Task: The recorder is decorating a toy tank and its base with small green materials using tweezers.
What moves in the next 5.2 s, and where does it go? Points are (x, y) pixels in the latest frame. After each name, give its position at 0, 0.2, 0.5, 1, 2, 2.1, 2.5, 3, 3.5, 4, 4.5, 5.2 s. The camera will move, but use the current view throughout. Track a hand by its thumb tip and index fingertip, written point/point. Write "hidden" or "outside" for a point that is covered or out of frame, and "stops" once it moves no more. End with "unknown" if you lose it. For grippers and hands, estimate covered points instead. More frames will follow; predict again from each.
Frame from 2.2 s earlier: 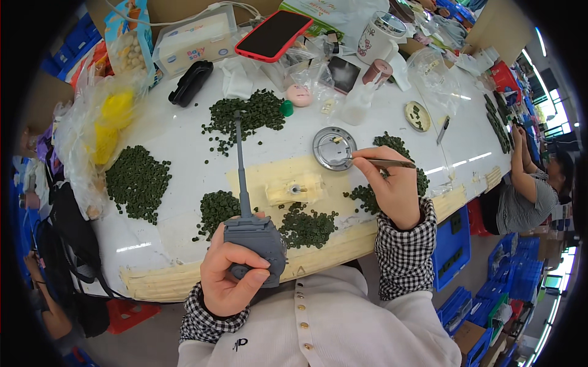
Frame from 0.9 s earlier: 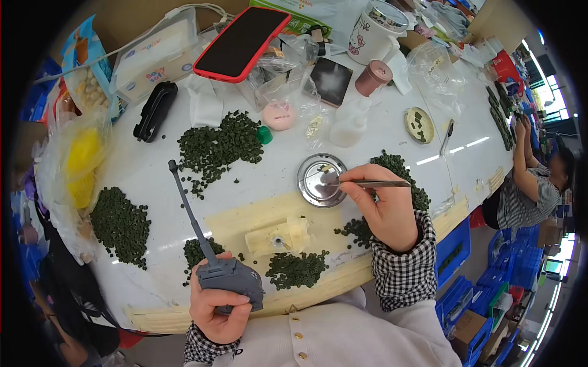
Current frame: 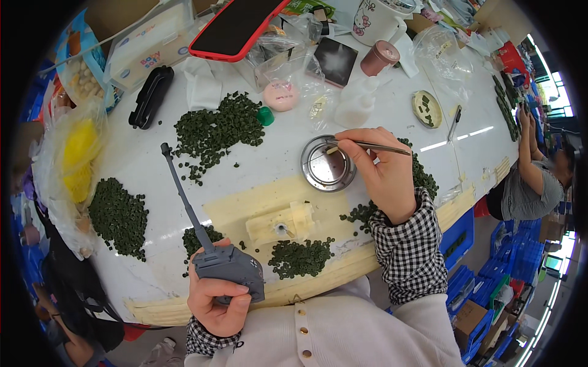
gray toy tank turret with barrel: (229, 267) (225, 264) (226, 264) (227, 264) (244, 269) (245, 273) (246, 282) (239, 291) (239, 289) (240, 288) (240, 287) (251, 280)
metal tweezers: (371, 146) (377, 144) (374, 145) (371, 145) (392, 238) (362, 304) (301, 329) (292, 335) (290, 332) (292, 331) (293, 330) (361, 328)
left hand: (251, 295)/(239, 286) (247, 291)/(237, 284) (245, 292)/(233, 283) (248, 290)/(238, 282) (264, 292)/(208, 254) (270, 290)/(208, 254) (274, 292)/(218, 265) (277, 299)/(223, 282) (277, 300)/(225, 282) (278, 299)/(227, 279) (277, 298)/(229, 277) (268, 294)/(213, 268)
right hand: (345, 145)/(344, 138) (349, 144)/(348, 139) (349, 144)/(349, 137) (348, 145)/(348, 137) (360, 252)/(348, 226) (324, 311)/(309, 287) (272, 330)/(249, 315) (265, 334)/(249, 317) (270, 320)/(250, 313) (270, 326)/(251, 313) (268, 325)/(252, 311) (367, 354)/(332, 310)

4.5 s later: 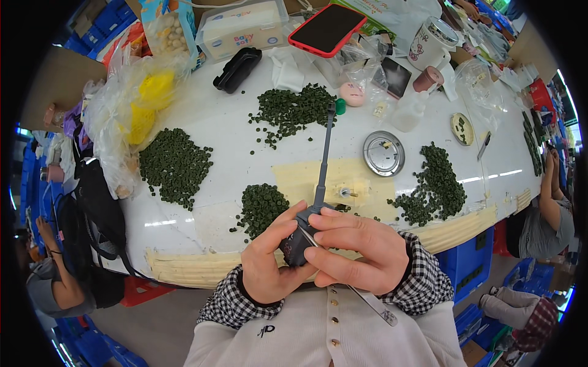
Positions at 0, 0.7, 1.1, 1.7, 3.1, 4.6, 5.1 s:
gray toy tank turret with barrel: (300, 234) (310, 232) (307, 230) (305, 225) (287, 205) (273, 189) (278, 192)
metal tweezers: (345, 279) (421, 251) (449, 225) (439, 228) (427, 224) (427, 166) (428, 165)
left hand: (324, 260)/(295, 221) (317, 254)/(281, 210) (311, 254)/(270, 203) (316, 255)/(256, 179) (306, 243)/(278, 181) (303, 235)/(274, 175) (301, 231)/(267, 170)
right hand: (319, 275)/(313, 251) (425, 281)/(399, 235) (463, 247)/(437, 210) (444, 243)/(421, 216) (429, 222)/(416, 203) (408, 161)/(410, 157) (410, 160)/(410, 157)

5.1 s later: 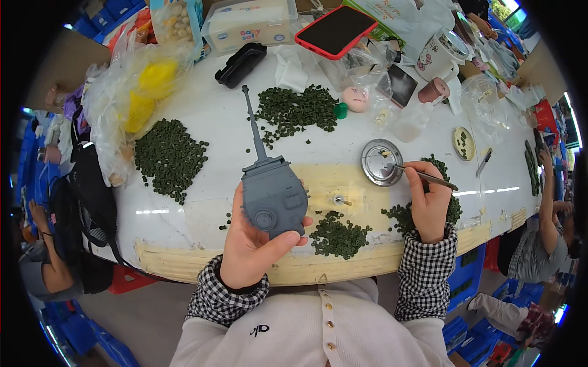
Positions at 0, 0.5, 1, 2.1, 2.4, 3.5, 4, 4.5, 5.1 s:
gray toy tank turret with barrel: (274, 193) (272, 194) (267, 200) (266, 203) (266, 202) (289, 188) (300, 195) (297, 204) (313, 210)
metal tweezers: (427, 177) (430, 178) (429, 187) (420, 186) (419, 183) (407, 248) (357, 270) (359, 261) (361, 258)
tiny dark model part: hidden hidden hidden (385, 169) (385, 167) (349, 216) (291, 231) hidden hidden
left hand: (293, 235)/(264, 170) (294, 233)/(267, 175) (289, 237)/(261, 183) (287, 238)/(253, 180) (287, 237)/(252, 180) (287, 224)/(296, 213) (275, 220)/(297, 225) (266, 233)/(285, 236) (284, 247)/(303, 253)
right hand: (410, 171)/(410, 168) (410, 173)/(412, 168) (409, 181)/(412, 178) (399, 182)/(402, 173) (399, 179)/(403, 170) (369, 246)/(378, 224) (314, 263)/(316, 243) (312, 269)/(337, 260) (320, 251)/(351, 261)

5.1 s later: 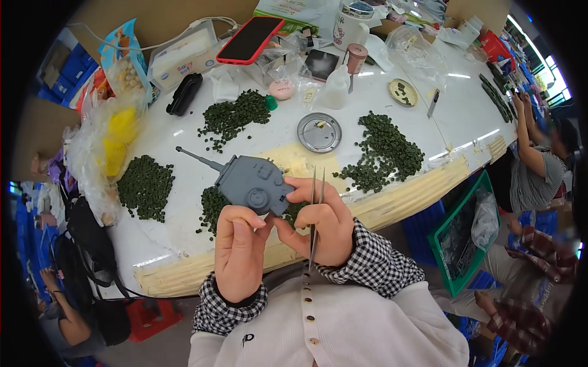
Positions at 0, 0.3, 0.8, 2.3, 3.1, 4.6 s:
gray toy tank turret with barrel: (252, 183) (261, 186) (248, 193) (253, 246) (185, 262) (190, 252)
metal tweezers: (315, 218) (328, 224) (331, 220) (299, 248) (195, 261) (297, 245)
left hand: (234, 220)/(253, 223) (233, 222)/(256, 228) (234, 236)/(254, 237) (217, 273)/(237, 285) (142, 288)/(152, 283) (269, 246)/(275, 249)
right hand: (277, 223)/(302, 221) (288, 226)/(314, 225) (302, 230)/(316, 196) (279, 284)/(288, 259) (213, 289)/(195, 269) (279, 251)/(294, 251)

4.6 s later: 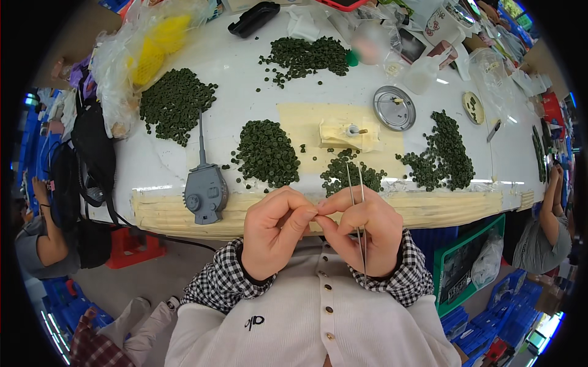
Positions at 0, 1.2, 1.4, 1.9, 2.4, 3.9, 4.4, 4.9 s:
metal tweezers: (359, 218) (421, 224) (422, 207) (411, 211) (410, 201) stops
slim metal craft knife: hidden hidden hidden hidden hidden (488, 196) (451, 200) (368, 231)
left hand: (310, 209)/(312, 214) (318, 201)/(323, 202) (325, 193)/(330, 196) (320, 180)/(327, 187) (309, 178)/(316, 184) (328, 212)/(330, 205) (331, 218)/(335, 207) (322, 219)/(322, 212)
right hand: (322, 219)/(343, 224) (406, 223)/(421, 209) (419, 217)/(428, 207) (414, 217)/(407, 200) (421, 213)/(418, 195) (486, 192)/(483, 172) (440, 196)/(444, 171) (376, 238)/(371, 213)

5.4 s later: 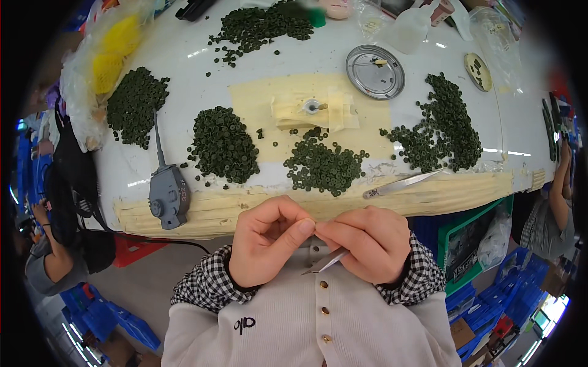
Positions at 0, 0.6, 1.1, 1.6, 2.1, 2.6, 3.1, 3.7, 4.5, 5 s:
slim metal craft knife: (331, 261) (331, 222) (341, 224) (361, 222) (362, 220) (360, 222) (359, 223) (364, 221) (370, 214) (365, 216)
left hand: (307, 228)/(308, 226) (279, 219)/(290, 210) (297, 236)/(312, 215) (311, 232)/(320, 216) (311, 230)/(320, 216) (310, 231)/(320, 215) (310, 228)/(318, 216) (311, 228)/(319, 216) (311, 217)/(317, 208) (312, 216)/(319, 205)
right hand: (337, 243)/(326, 222) (342, 223)/(336, 211) (343, 225)/(338, 215) (375, 234)/(362, 209) (370, 235)/(354, 208) (369, 237)/(352, 210) (365, 242)/(354, 210) (371, 237)/(355, 208) (387, 231)/(377, 201) (383, 232)/(370, 204)

